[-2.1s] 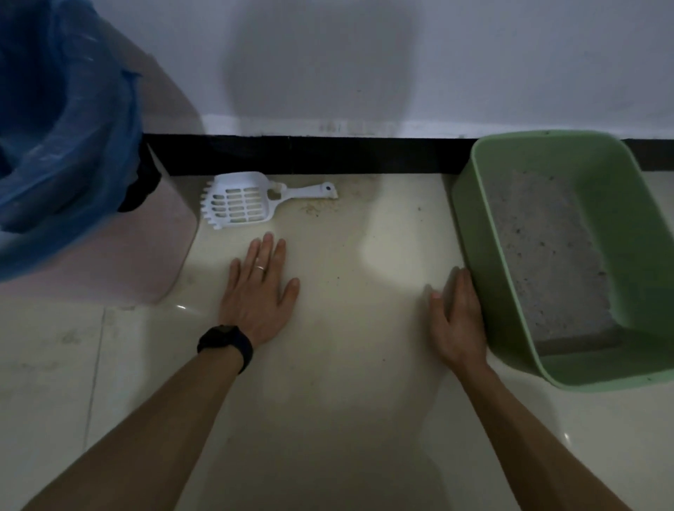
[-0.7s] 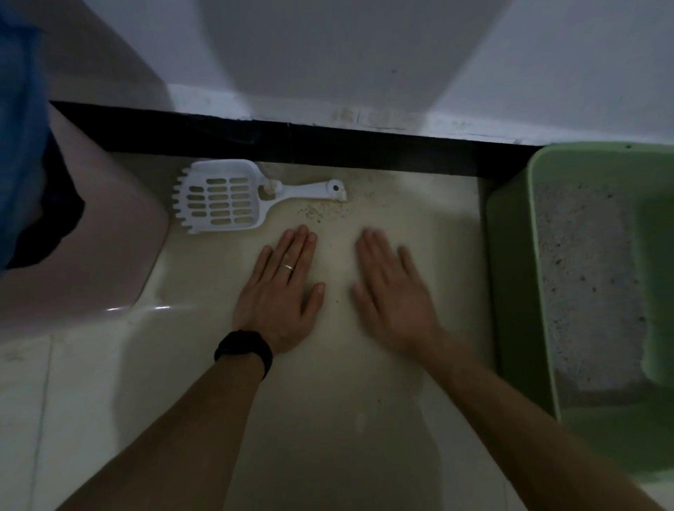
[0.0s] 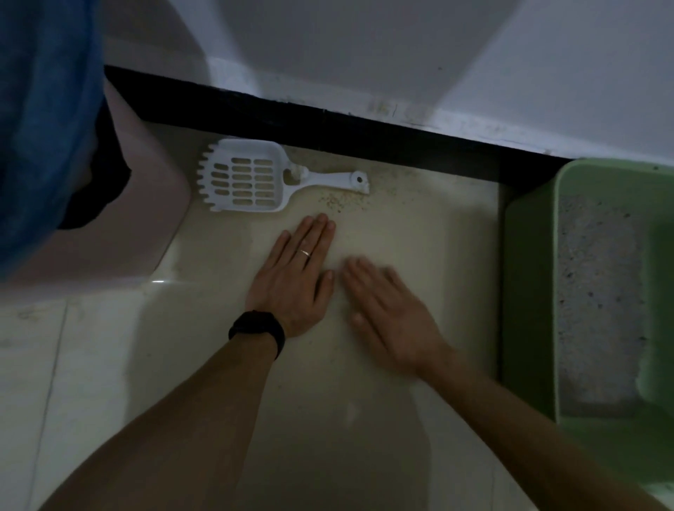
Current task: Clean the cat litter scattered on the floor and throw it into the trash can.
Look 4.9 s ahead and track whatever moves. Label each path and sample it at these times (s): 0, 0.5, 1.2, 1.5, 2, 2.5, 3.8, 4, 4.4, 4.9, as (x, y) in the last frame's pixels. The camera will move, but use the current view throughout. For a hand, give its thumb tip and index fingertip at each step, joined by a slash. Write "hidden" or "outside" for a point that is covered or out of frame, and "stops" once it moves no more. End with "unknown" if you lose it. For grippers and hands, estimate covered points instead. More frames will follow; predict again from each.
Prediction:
left hand: (329, 268)/(325, 223) (325, 267)/(323, 221) (338, 308)/(342, 255) (350, 386)/(355, 341) (247, 416)/(235, 362) (338, 375)/(345, 326) (364, 483)/(384, 432) (369, 476)/(392, 427) (368, 465)/(392, 420) (315, 445)/(333, 395)
right hand: (357, 309)/(351, 268) (355, 399)/(344, 352) (409, 403)/(434, 364) (352, 421)/(377, 383) (355, 386)/(384, 348) (396, 495)/(442, 476) outside outside outside/(418, 501) outside

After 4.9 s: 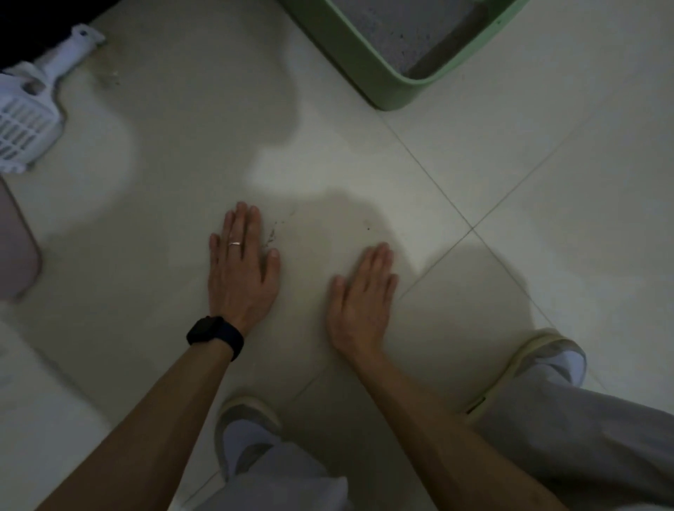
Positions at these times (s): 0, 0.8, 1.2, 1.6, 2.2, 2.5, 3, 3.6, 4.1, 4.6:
cat litter granules: (272, 233) (272, 235) (272, 236) (272, 236) (271, 243) (270, 247) hidden hidden hidden hidden
left hand: (270, 251)/(247, 210) (259, 272)/(237, 234) (271, 269)/(244, 232) (273, 269)/(262, 235) (264, 252)/(259, 241) (266, 249)/(263, 245) (256, 250)/(254, 255) unknown
right hand: (343, 278)/(374, 252) (265, 256)/(268, 220) (298, 236)/(293, 195) (301, 240)/(298, 196) (274, 246)/(273, 220) (273, 242)/(270, 233) (275, 237)/(285, 238) outside outside (240, 175)/(241, 167)

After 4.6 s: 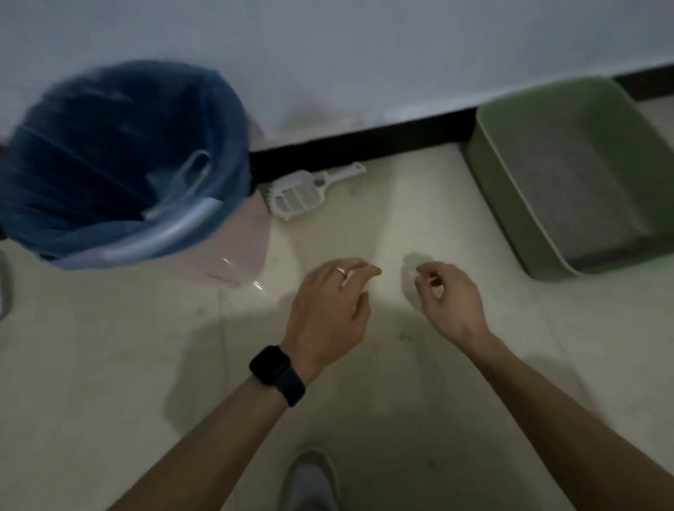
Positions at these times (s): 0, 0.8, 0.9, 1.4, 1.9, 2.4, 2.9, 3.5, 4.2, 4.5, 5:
left hand: (360, 293)/(372, 268) (399, 337)/(398, 336) (401, 335)/(399, 334) (383, 319)/(382, 322) (103, 85)/(120, 101) (191, 148)/(160, 153) (387, 347)/(382, 325) (401, 334)/(401, 333) (359, 321)/(358, 324) (353, 299)/(355, 302) (86, 89)/(92, 99)
right hand: (420, 277)/(419, 271) (410, 335)/(409, 329) (411, 334)/(410, 329) (419, 310)/(420, 316) (188, 87)/(189, 96) (230, 128)/(231, 108) (426, 348)/(429, 326) (408, 340)/(409, 327) (406, 328)/(413, 330) (406, 315)/(412, 324) (151, 67)/(165, 88)

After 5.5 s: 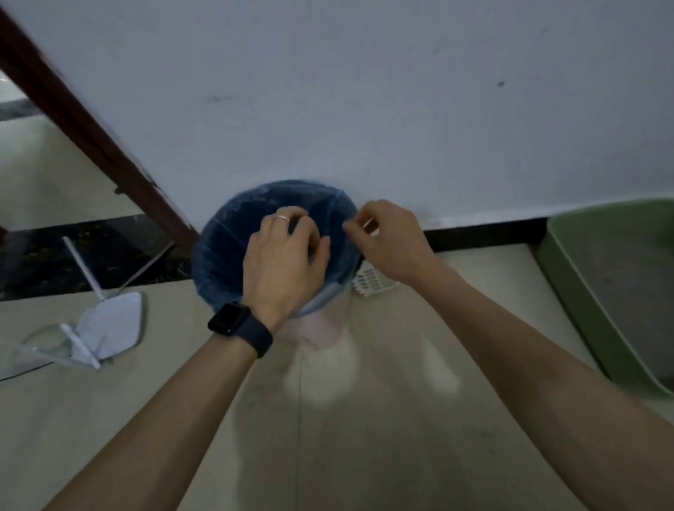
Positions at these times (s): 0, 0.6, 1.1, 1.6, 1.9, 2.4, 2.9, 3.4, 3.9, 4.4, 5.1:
left hand: (327, 239)/(311, 246) (445, 440)/(429, 399) (419, 427)/(414, 392) (415, 406)/(415, 380) (432, 423)/(426, 394) (462, 447)/(454, 419) (466, 440)/(464, 434) (472, 434)/(468, 433) (472, 424)/(464, 426) (424, 325)/(421, 331) (278, 251)/(273, 245)
right hand: (344, 222)/(356, 231) (560, 479)/(597, 470) (489, 418)/(509, 393) (464, 408)/(468, 374) (467, 463)/(457, 423) (482, 437)/(485, 417) (488, 438)/(482, 418) (483, 427)/(480, 422) (484, 424)/(490, 427) (455, 298)/(452, 311) (320, 238)/(308, 236)

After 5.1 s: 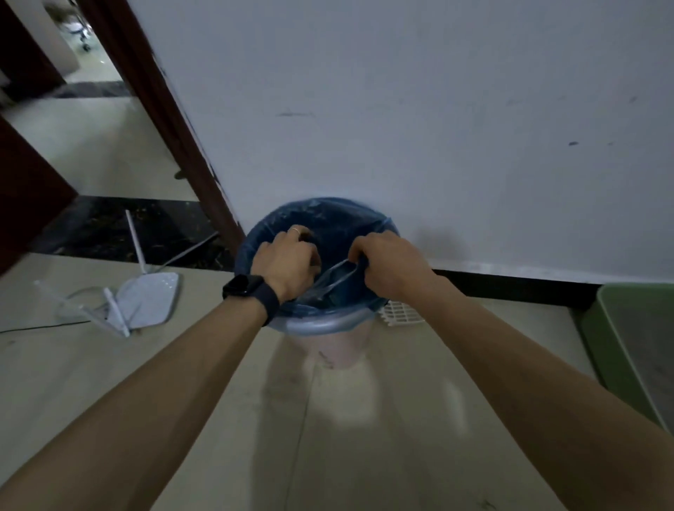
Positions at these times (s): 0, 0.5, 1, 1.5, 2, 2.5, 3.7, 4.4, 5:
left hand: (320, 268)/(316, 260) (457, 443)/(457, 421) (480, 503)/(475, 501) (486, 504)/(478, 501) (461, 479)/(452, 479) (465, 450)/(459, 451) (403, 281)/(397, 272) outside/(466, 501) (483, 509)/(477, 510)
right hand: (363, 264)/(352, 259) (506, 425)/(503, 437) outside (497, 505)/(494, 492) (489, 498)/(487, 492) (498, 480)/(505, 488) (451, 315)/(440, 299) outside/(498, 496) outside/(489, 497)

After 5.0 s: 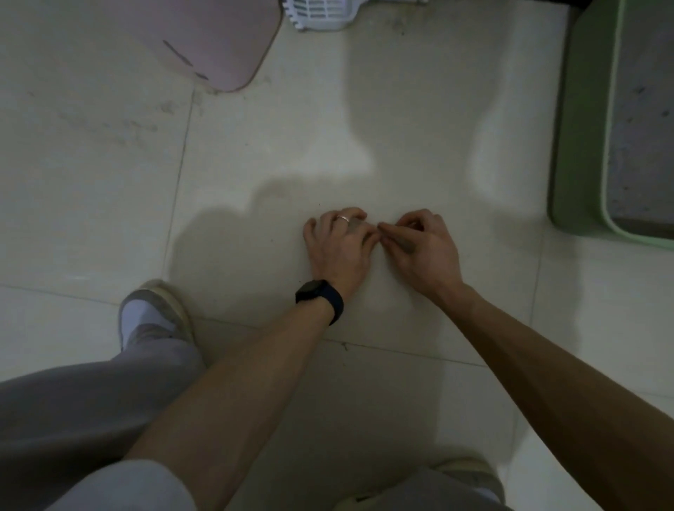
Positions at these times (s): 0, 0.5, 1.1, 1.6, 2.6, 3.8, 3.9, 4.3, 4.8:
left hand: (374, 234)/(369, 237) (333, 213)/(330, 218) (307, 36)/(302, 52) outside (293, 160)/(297, 122) (364, 238)/(361, 231) (366, 236)/(362, 232) (360, 229)/(352, 231) (334, 195)/(326, 197)
right hand: (385, 237)/(383, 224) (380, 229)/(381, 227) (391, 142)/(391, 150) outside (359, 149)/(373, 122) (376, 243)/(379, 218) (376, 243)/(378, 220) (374, 228)/(374, 222) (370, 221)/(375, 222)

